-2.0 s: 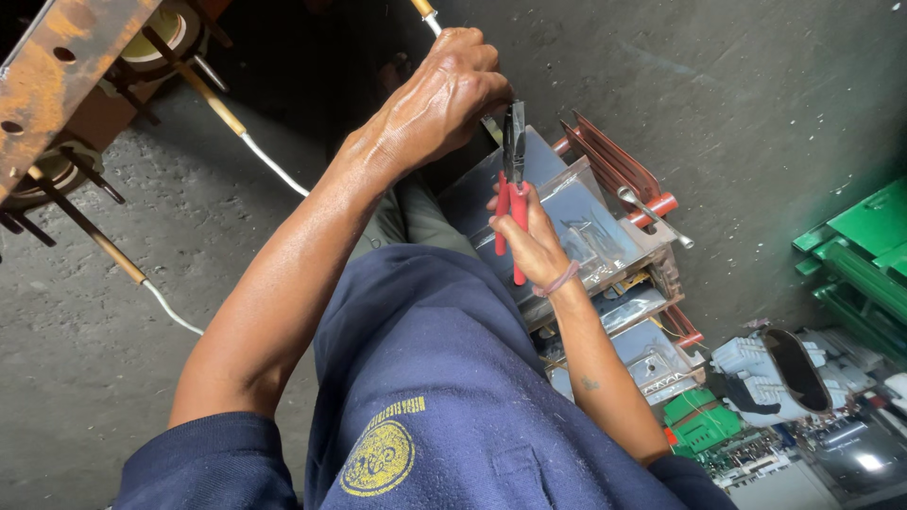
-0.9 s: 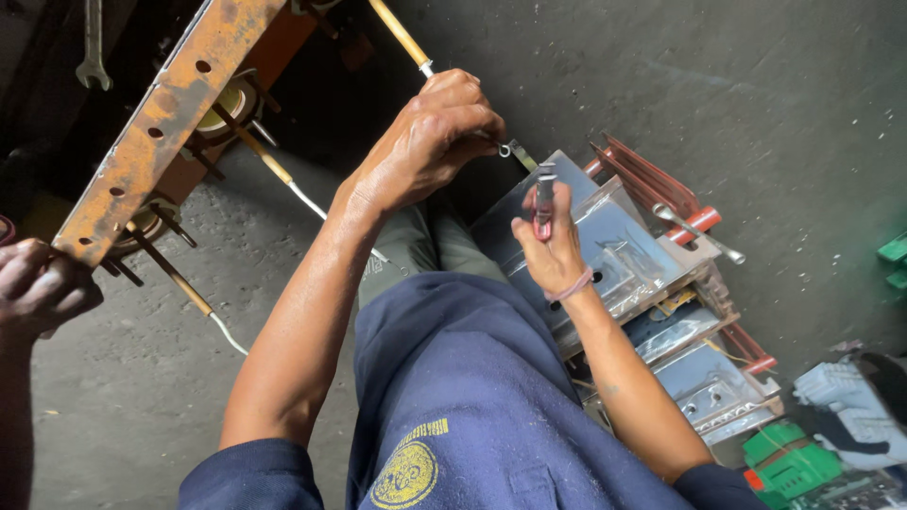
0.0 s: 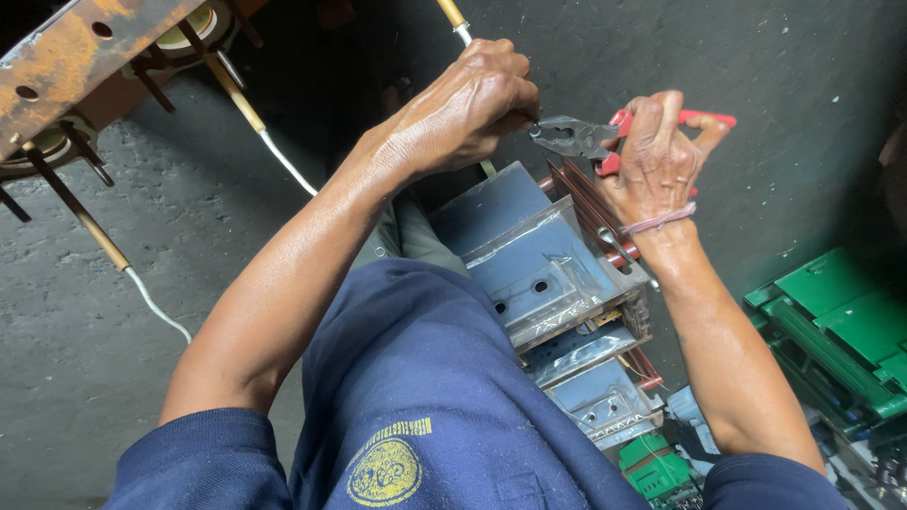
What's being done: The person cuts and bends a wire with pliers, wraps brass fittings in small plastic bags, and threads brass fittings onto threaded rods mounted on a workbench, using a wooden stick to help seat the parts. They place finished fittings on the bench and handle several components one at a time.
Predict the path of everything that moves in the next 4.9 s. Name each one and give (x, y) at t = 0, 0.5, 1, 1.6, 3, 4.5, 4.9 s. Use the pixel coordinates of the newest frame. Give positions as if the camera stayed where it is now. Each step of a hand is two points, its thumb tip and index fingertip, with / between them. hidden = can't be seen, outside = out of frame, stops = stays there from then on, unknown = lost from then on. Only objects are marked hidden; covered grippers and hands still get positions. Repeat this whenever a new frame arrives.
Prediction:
red-handled pliers: (607, 139) (581, 150) (543, 209) (533, 207) (498, 244) outside outside
white wire with yellow sleeve: (465, 35) (456, 36) (445, 49) (443, 54) stops
left hand: (524, 128)/(529, 120) (512, 126)/(515, 120) (500, 138)/(499, 131) (486, 139)/(497, 129) (387, 170)/(395, 156) (312, 294)/(288, 272) (284, 320)/(270, 308)
right hand: (617, 143)/(629, 118) (578, 160)/(601, 145) (523, 228)/(522, 203) (516, 211)/(528, 223) (489, 275)/(499, 255) (465, 246)/(474, 228) (434, 264)/(440, 244)

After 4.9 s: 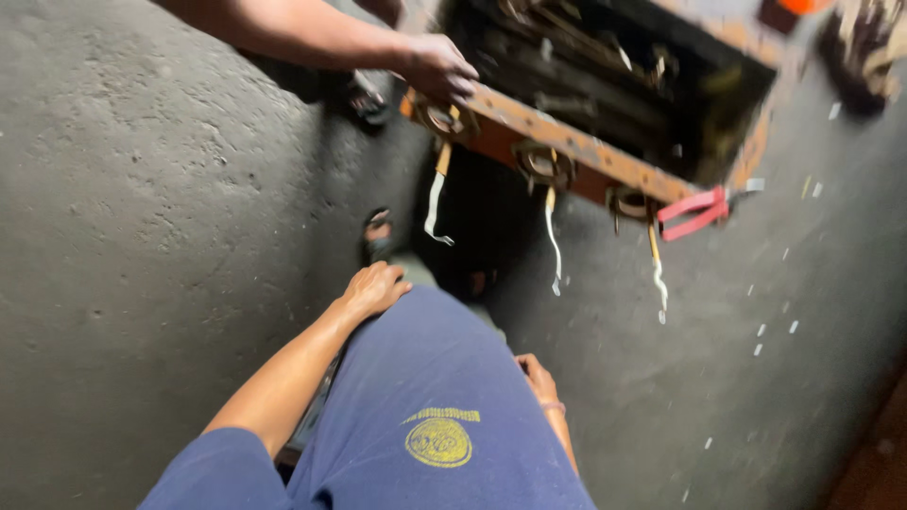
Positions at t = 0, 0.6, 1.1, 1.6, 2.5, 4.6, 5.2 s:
left hand: (410, 285)/(401, 273) (135, 263)/(142, 267) (85, 340)/(108, 343) outside outside outside outside
right hand: (508, 356)/(512, 353) (299, 216)/(319, 212) outside/(25, 166) outside outside outside outside

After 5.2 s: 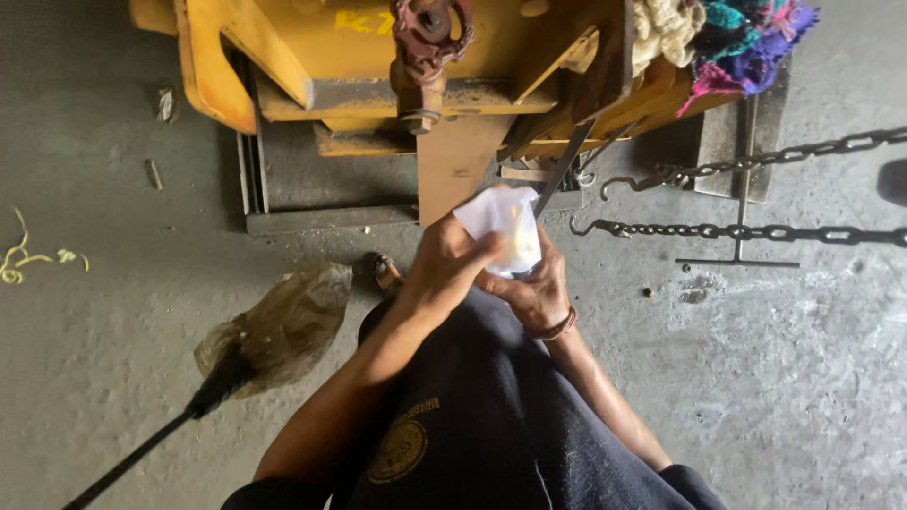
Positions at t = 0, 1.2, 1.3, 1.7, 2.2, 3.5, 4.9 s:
small translucent plastic bag: (502, 227) (524, 246) (522, 231) (510, 237) (514, 252) (497, 279) (514, 336)
threaded brass rod with cap: (519, 241) (530, 259) (529, 239) (525, 250) (513, 262) (489, 270) (507, 310)
left hand: (495, 224)/(500, 193) (494, 204)/(508, 205) (488, 201)/(505, 192) (485, 213)/(502, 205) (486, 195)/(501, 196) (481, 280)/(453, 279) (521, 328)/(487, 316)
right hand: (480, 280)/(500, 225) (530, 274)/(523, 241) (529, 265)/(519, 225) (529, 261)/(518, 228) (524, 284)/(517, 242) (548, 230)/(544, 257) (524, 275)/(513, 309)

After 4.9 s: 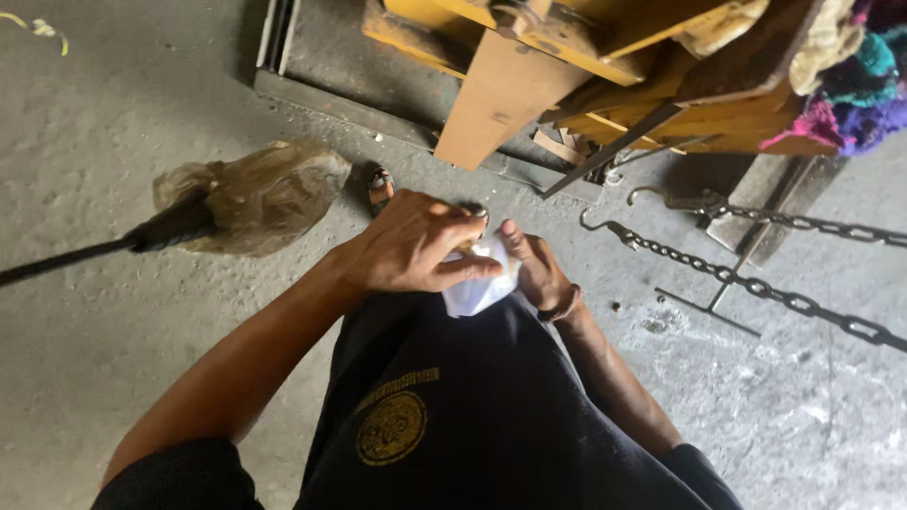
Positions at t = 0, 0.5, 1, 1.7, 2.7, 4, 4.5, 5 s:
small translucent plastic bag: (480, 280) (472, 282) (498, 255) (472, 221) (417, 226) (187, 191) (151, 179) (170, 165)
threaded brass rod with cap: (485, 252) (473, 263) (455, 250) (429, 230) (393, 245) hidden hidden hidden
left hand: (492, 273)/(464, 247) (466, 262)/(431, 262) (422, 242)/(398, 264) (415, 251)/(414, 242) (388, 262)/(390, 266) (135, 223)/(156, 233) (119, 214)/(143, 224) (126, 201)/(145, 213)
right hand: (515, 226)/(489, 257) (506, 221)/(517, 259) (552, 191)/(548, 224) (490, 190)/(536, 212) (397, 216)/(408, 210) (109, 169)/(128, 190) (47, 163)/(73, 177) (64, 149)/(87, 155)

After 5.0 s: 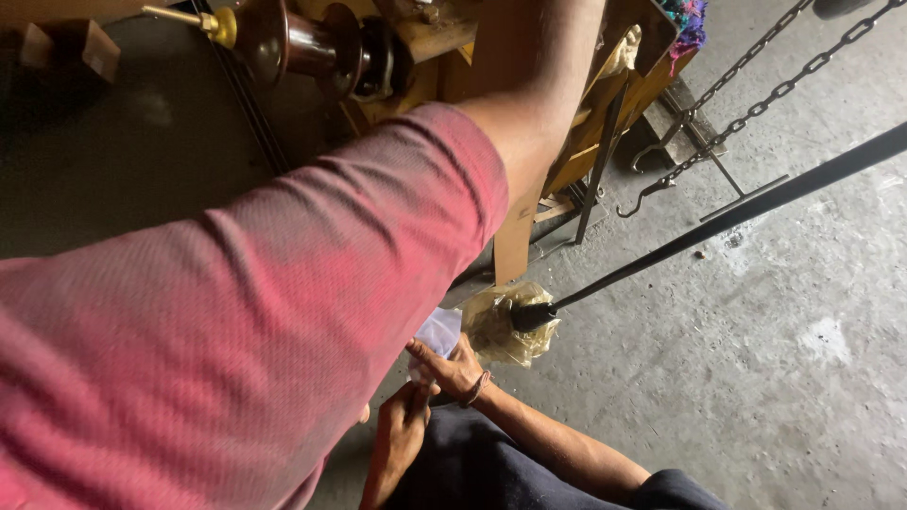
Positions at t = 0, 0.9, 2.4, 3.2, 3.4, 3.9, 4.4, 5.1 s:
small translucent plastic bag: (438, 334) (355, 296) hidden outside outside outside stops
threaded brass rod with cap: hidden (357, 344) (85, 103) outside outside outside stops
left hand: (427, 387)/(434, 395) (360, 349)/(361, 364) (97, 100)/(107, 115) outside outside outside outside outside
right hand: (409, 344)/(412, 349) (312, 300)/(313, 298) unknown

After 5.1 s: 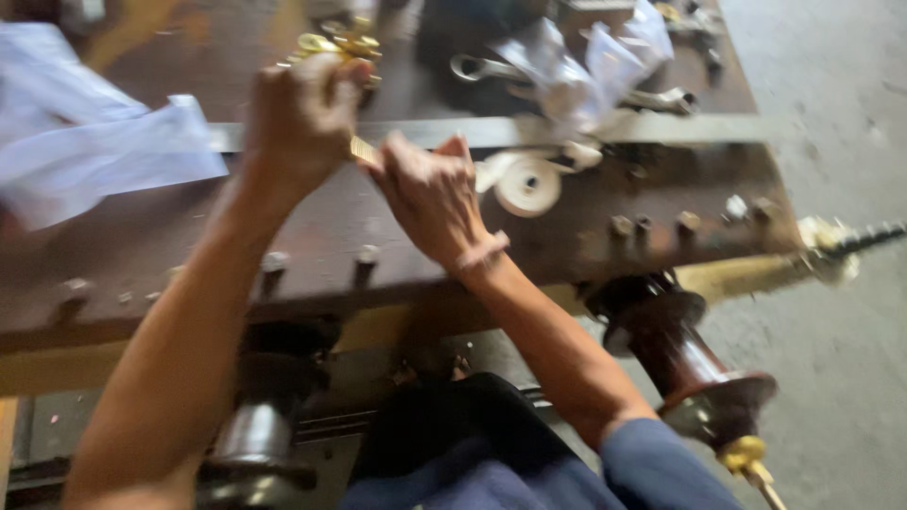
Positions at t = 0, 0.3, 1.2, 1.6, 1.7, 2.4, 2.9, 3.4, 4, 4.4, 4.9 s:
threaded brass rod with cap: (366, 152) (387, 108) (389, 116) (392, 114) (378, 140) (378, 124) (435, 80) (435, 71) (409, 86) (395, 103) (377, 125)
left hand: (354, 70)/(362, 70) (370, 50)/(358, 80) (390, 44)/(377, 93) (390, 50)/(375, 98) (386, 52)/(371, 98) (362, 69)/(351, 122) (421, 42)/outside (371, 48)/(369, 8) (354, 19)/outside (449, 67)/(401, 88) (405, 58)/(359, 28)
right hand: (371, 165)/(397, 172) (387, 113)/(407, 133) (387, 120)/(408, 141) (385, 125)/(403, 141) (379, 133)/(401, 148) (373, 136)/(398, 155) (437, 94)/(443, 125) (442, 82)/(442, 122) (418, 101)/(421, 126) (413, 121)/(414, 135) (396, 144)/(395, 145)

